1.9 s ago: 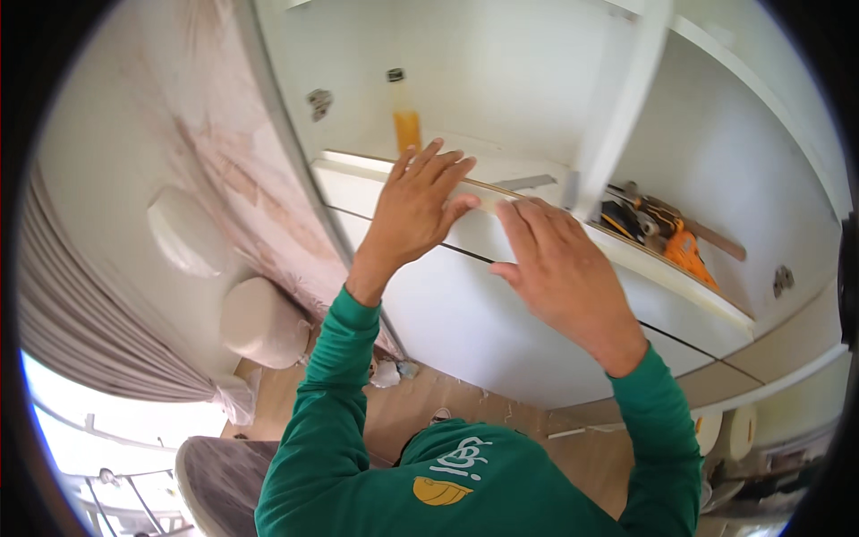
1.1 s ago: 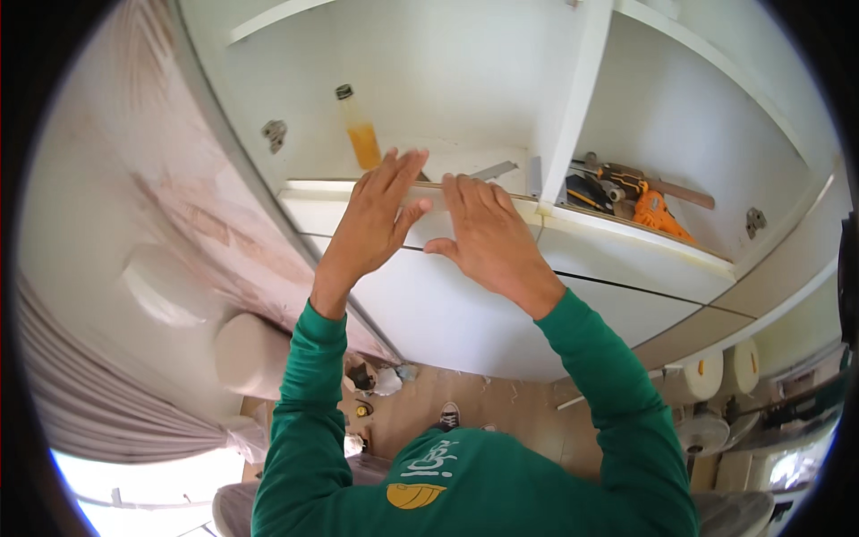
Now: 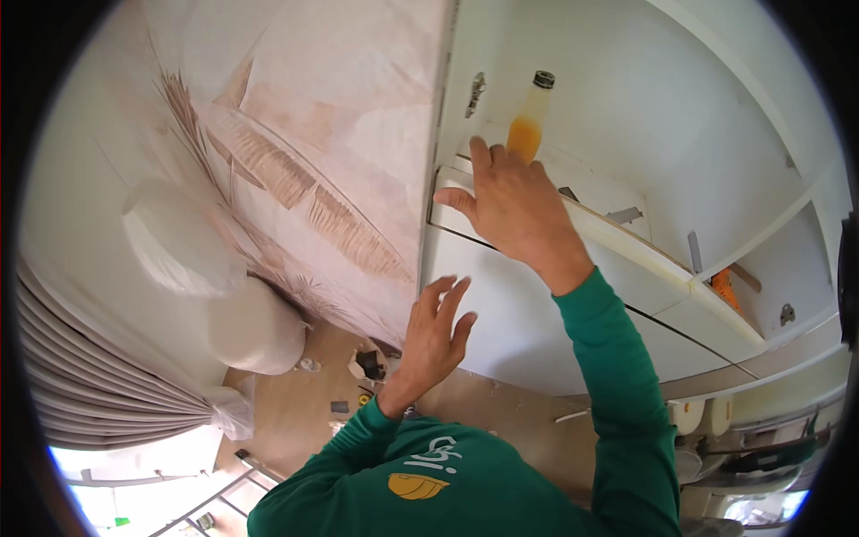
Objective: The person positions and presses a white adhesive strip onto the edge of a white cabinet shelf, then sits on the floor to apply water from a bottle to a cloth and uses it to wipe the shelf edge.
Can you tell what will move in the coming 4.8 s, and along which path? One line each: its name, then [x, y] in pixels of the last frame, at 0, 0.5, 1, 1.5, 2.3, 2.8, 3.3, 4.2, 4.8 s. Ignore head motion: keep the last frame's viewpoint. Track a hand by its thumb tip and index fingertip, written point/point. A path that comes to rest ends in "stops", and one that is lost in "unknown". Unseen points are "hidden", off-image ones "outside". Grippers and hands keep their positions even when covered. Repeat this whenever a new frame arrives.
left hand: [470, 317]/[465, 279] [450, 312]/[441, 274] [460, 343]/[454, 306] [462, 359]/[465, 325] [455, 369]/[467, 340] [443, 329]/[453, 300] [586, 244]/[597, 221] [679, 276]/[690, 253] [445, 400]/[453, 388]
right hand: [453, 191]/[487, 158] [467, 186]/[502, 167] [497, 175]/[515, 184] [476, 163]/[499, 174] [518, 180]/[543, 192] [633, 239]/[644, 216] [579, 271]/[614, 245] [723, 323]/[728, 318] [533, 396]/[524, 377]

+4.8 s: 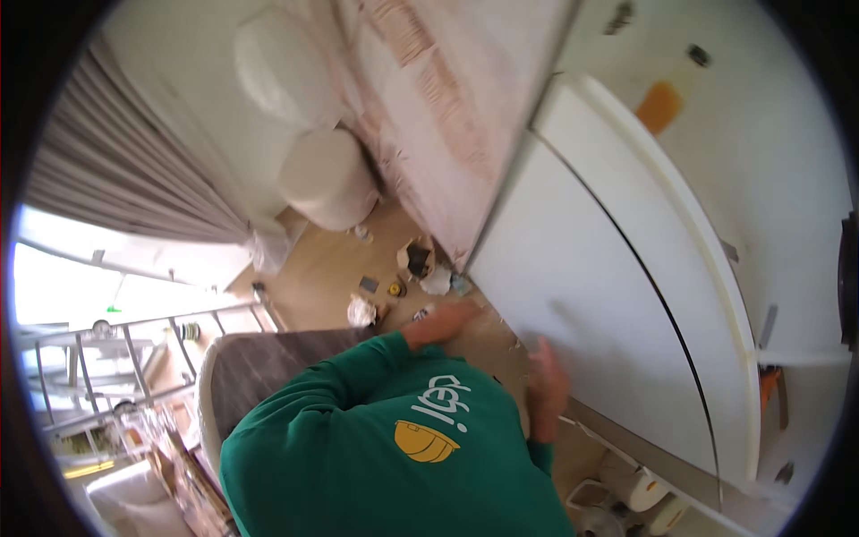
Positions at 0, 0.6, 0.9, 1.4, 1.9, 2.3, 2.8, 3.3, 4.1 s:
crumpled white cloth: [361, 311] [361, 311] [361, 311] [362, 307] [363, 308] [429, 312] [423, 304] [424, 285] [538, 289]
clear plastic bottle with blue cap: [362, 234] [362, 234] [362, 234] [362, 234] [362, 234] [362, 234] [361, 235] [362, 244] [498, 263]
left hand: [465, 322]/[479, 316] [365, 314]/[368, 314] [376, 318]/[375, 317] [380, 317]/[371, 320] [365, 319]/[365, 323] [409, 310]/[411, 307] [371, 238]/[360, 235] [386, 257]/[374, 248] [508, 274]/[499, 230]
right hand: [544, 367]/[547, 343] [504, 337]/[507, 323] [477, 330]/[480, 322] [472, 319]/[479, 302] [462, 314]/[467, 293] [436, 310]/[436, 315] [422, 308]/[427, 315] [432, 292]/[427, 290] [529, 269]/[526, 271]

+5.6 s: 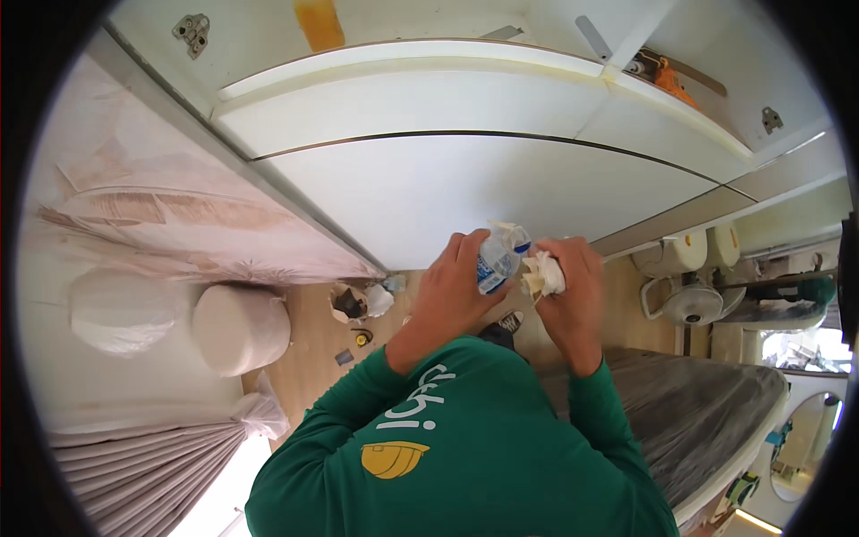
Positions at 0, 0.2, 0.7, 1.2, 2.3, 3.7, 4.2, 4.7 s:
crumpled white cloth: [542, 275] [603, 251] [610, 266] [647, 271] [613, 285] [556, 301] [577, 290] [560, 309]
clear plastic bottle with blue cap: [498, 259] [516, 252] [550, 278] [553, 273] [561, 275] [523, 283] [530, 270] [481, 277]
left hand: [499, 289]/[485, 232] [511, 278]/[508, 222] [541, 298]/[553, 247] [546, 291]/[558, 239] [572, 305]/[572, 238] [537, 328]/[521, 246] [547, 296]/[527, 246] [521, 290]/[483, 259]
right hand: [533, 272]/[536, 238] [557, 276]/[547, 243] [597, 268]/[597, 255] [614, 289]/[609, 268] [627, 252]/[617, 251] [565, 285]/[554, 271] [598, 269]/[578, 261] [587, 275]/[557, 277]

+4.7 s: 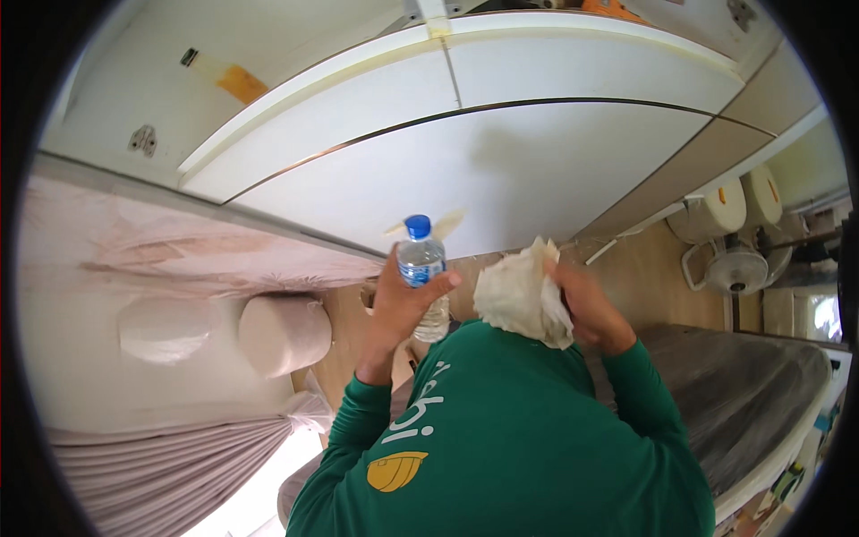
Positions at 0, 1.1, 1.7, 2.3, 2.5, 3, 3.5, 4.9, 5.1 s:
crumpled white cloth: [523, 294] [498, 293] [501, 292] [509, 290] [507, 291] [518, 278] [755, 79] [772, 137] [720, 67]
clear plastic bottle with blue cap: [423, 268] [436, 270] [444, 261] [442, 258] [435, 262] [445, 246] [456, 241] [451, 252] [447, 253]
left hand: [461, 278]/[428, 250] [439, 292]/[434, 240] [440, 283]/[444, 233] [436, 278]/[440, 230] [432, 281]/[434, 233] [447, 277]/[439, 226] [464, 275]/[467, 217] [454, 284]/[462, 232] [448, 289]/[458, 236]
right hand: [548, 254]/[521, 259] [522, 242]/[492, 253] [529, 240]/[496, 249] [532, 243]/[504, 254] [532, 244]/[504, 255] [548, 234]/[520, 238] [750, 95]/[752, 86] [782, 129]/[789, 108] [728, 94]/[722, 67]

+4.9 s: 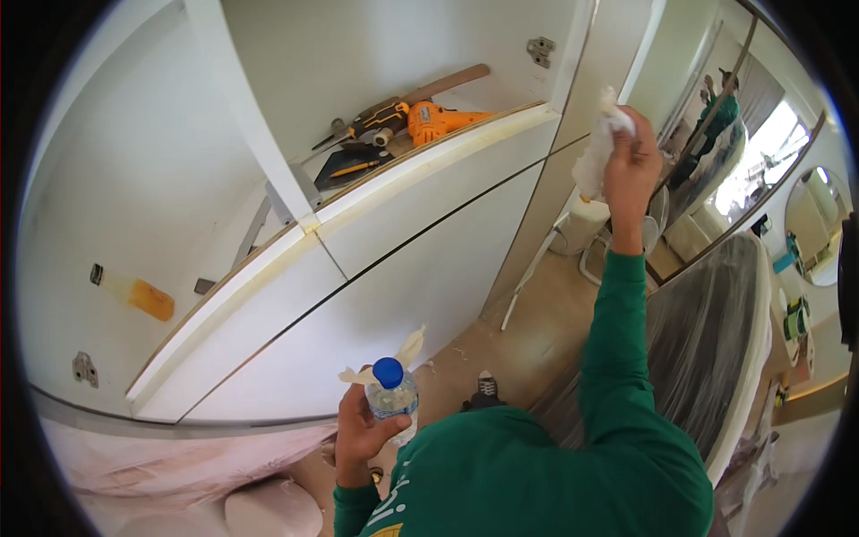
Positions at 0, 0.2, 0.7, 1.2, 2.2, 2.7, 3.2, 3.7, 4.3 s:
crumpled white cloth: [600, 145] [536, 118] [536, 117] [490, 124] [547, 113] [516, 125] [564, 121] [520, 118] [529, 125]
clear plastic bottle with blue cap: [392, 396] [390, 399] [383, 401] [395, 401] [399, 399] [395, 386] [398, 378] [392, 399] [393, 396]
left hand: [409, 420]/[392, 376] [407, 426]/[390, 380] [400, 429]/[385, 381] [411, 429]/[397, 380] [410, 426]/[399, 378] [415, 411]/[391, 358] [422, 403]/[388, 338] [417, 424]/[381, 365] [408, 419]/[374, 369]
right hand: [605, 132]/[605, 109] [550, 137]/[538, 117] [527, 153]/[508, 127] [514, 159]/[489, 140] [548, 143]/[527, 120] [529, 154]/[507, 129] [533, 148]/[516, 123] [521, 150]/[504, 127] [507, 149]/[498, 132]

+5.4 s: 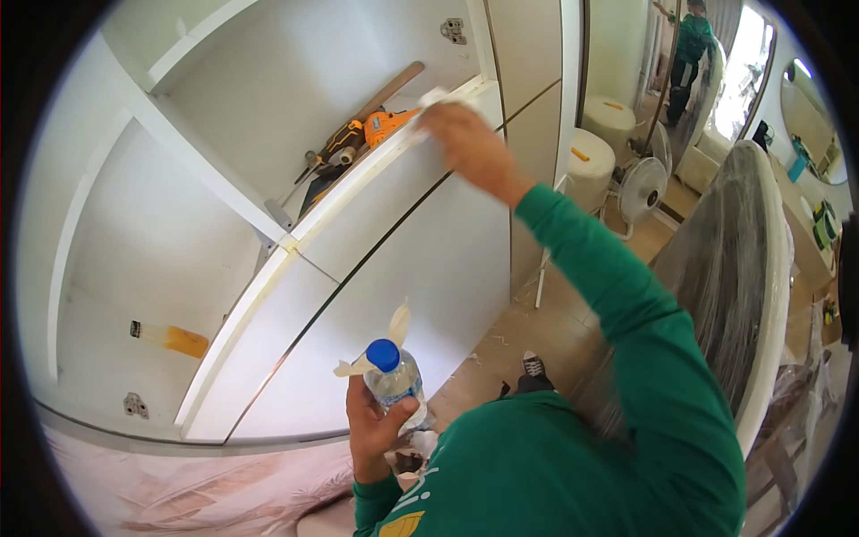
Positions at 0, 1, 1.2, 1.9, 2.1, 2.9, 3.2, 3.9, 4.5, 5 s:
crumpled white cloth: [436, 103] [498, 77] [461, 100] [500, 75] [489, 84] [498, 84] [503, 80] [533, 136] [518, 153] [539, 147]
clear plastic bottle with blue cap: [395, 383] [388, 385] [388, 388] [388, 393] [389, 395] [388, 381] [396, 369] [414, 376] [433, 333] [422, 346]
left hand: [409, 399]/[376, 351] [404, 401]/[374, 355] [402, 403]/[376, 358] [402, 411]/[377, 367] [402, 413]/[378, 370] [402, 398]/[381, 357] [408, 387]/[389, 342] [430, 399]/[411, 346] [447, 357]/[435, 307] [430, 376]/[429, 315]
right hand: [452, 136]/[427, 122] [504, 98]/[483, 85] [456, 128]/[438, 118] [504, 98]/[482, 86] [504, 96]/[481, 84] [515, 86]/[496, 77] [520, 87]/[497, 77] [511, 97]/[493, 86] [488, 120]/[472, 109] [515, 106]/[501, 89]

